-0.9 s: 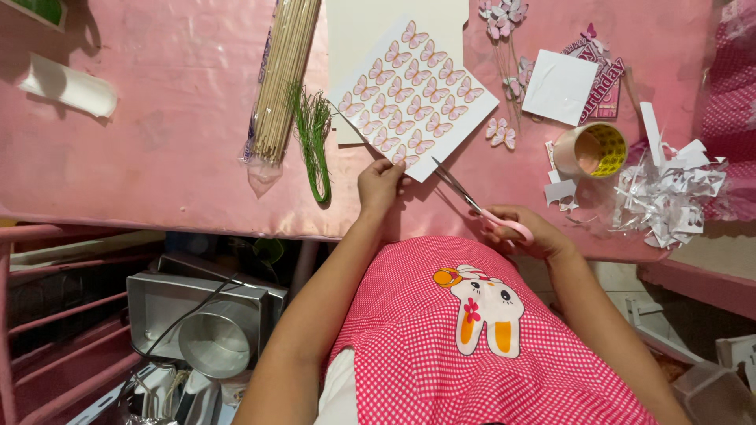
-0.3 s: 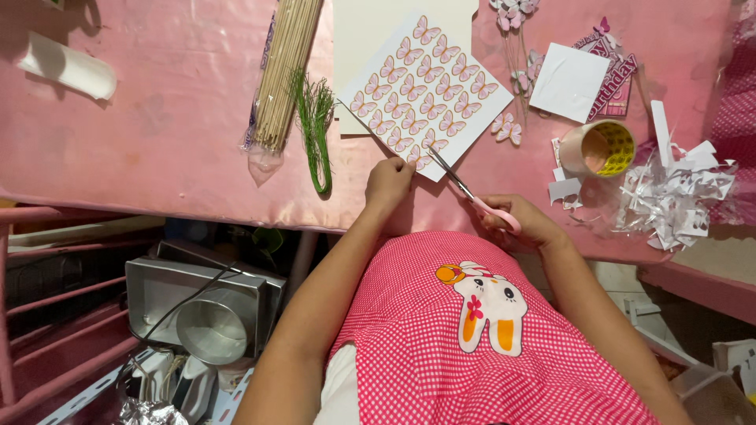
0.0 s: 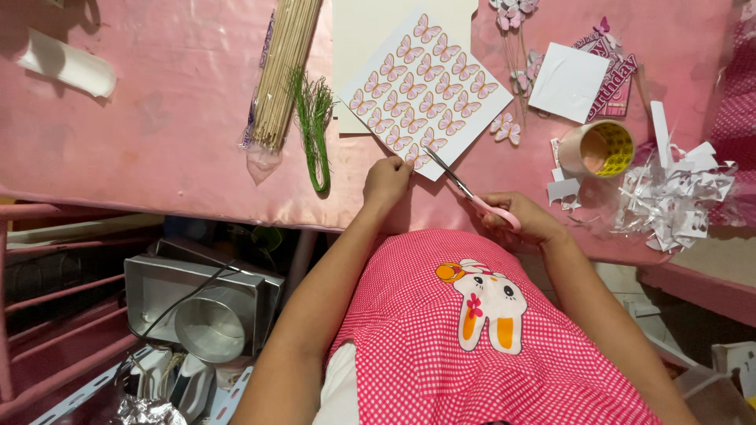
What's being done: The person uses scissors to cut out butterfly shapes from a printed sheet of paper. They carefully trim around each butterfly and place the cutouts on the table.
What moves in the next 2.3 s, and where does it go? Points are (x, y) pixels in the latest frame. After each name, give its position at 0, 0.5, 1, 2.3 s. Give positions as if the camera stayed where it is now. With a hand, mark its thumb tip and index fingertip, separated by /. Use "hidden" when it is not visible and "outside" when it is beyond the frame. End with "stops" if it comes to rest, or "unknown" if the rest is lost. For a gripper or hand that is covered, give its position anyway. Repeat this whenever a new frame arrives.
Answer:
white sheet printed with pink butterflies: (424, 94) (430, 97) (442, 102) (436, 103)
left hand: (411, 162)/(411, 176) (416, 166)/(416, 178) (417, 172)/(417, 181) (422, 175)/(420, 186)
right hand: (479, 225)/(468, 204) (477, 203)/(458, 195) (497, 191)/(473, 203) (498, 202)/(466, 198)

